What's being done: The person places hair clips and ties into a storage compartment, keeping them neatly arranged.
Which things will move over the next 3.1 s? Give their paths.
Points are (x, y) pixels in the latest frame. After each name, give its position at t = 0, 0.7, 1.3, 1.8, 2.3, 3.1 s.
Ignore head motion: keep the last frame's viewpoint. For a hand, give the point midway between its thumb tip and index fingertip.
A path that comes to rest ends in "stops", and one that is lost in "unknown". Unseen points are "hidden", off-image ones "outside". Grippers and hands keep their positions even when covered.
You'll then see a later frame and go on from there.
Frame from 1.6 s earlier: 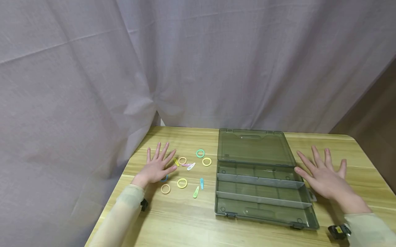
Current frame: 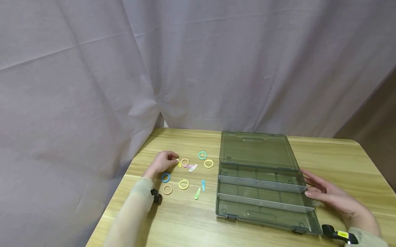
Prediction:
yellow hair clip: (179, 164) (179, 163) (179, 164) (179, 162) (181, 161) (195, 158)
left hand: (186, 159) (185, 160) (184, 161) (184, 161) (184, 159) (198, 156)

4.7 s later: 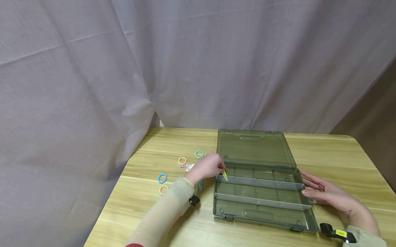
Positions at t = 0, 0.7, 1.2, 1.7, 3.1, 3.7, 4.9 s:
left hand: (230, 170) (229, 170) (230, 170) (231, 169) (196, 162) (196, 162) (197, 169)

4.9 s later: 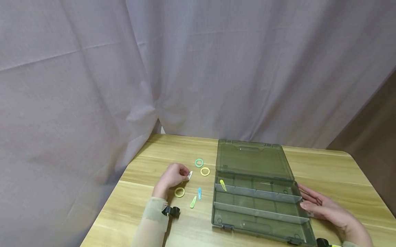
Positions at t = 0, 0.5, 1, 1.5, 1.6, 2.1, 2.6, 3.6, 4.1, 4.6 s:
white hair clip: (190, 175) (190, 175) (190, 176) (191, 175) (192, 177) (192, 177) (192, 178) (192, 178) (195, 173) (207, 170)
left hand: (196, 176) (196, 177) (197, 177) (196, 176) (196, 176) (195, 176) (195, 177) (196, 176) (199, 171) (210, 166)

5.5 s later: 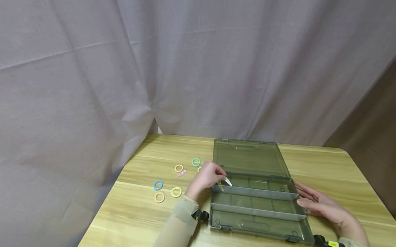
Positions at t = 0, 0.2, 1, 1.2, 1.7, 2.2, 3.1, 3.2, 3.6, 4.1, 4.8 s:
left hand: (232, 177) (232, 178) (233, 180) (233, 179) (233, 178) (233, 178) (236, 176) (235, 175) (225, 169) (200, 167) (193, 170)

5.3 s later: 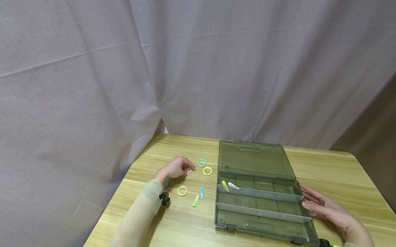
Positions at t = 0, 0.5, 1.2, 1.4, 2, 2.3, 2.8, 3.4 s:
pink hair clip: (189, 172) (189, 172) (191, 173) (191, 173) (192, 173) (192, 172) (193, 171) (201, 165)
left hand: (198, 170) (197, 171) (199, 171) (200, 172) (201, 173) (200, 172) (201, 169) (206, 162)

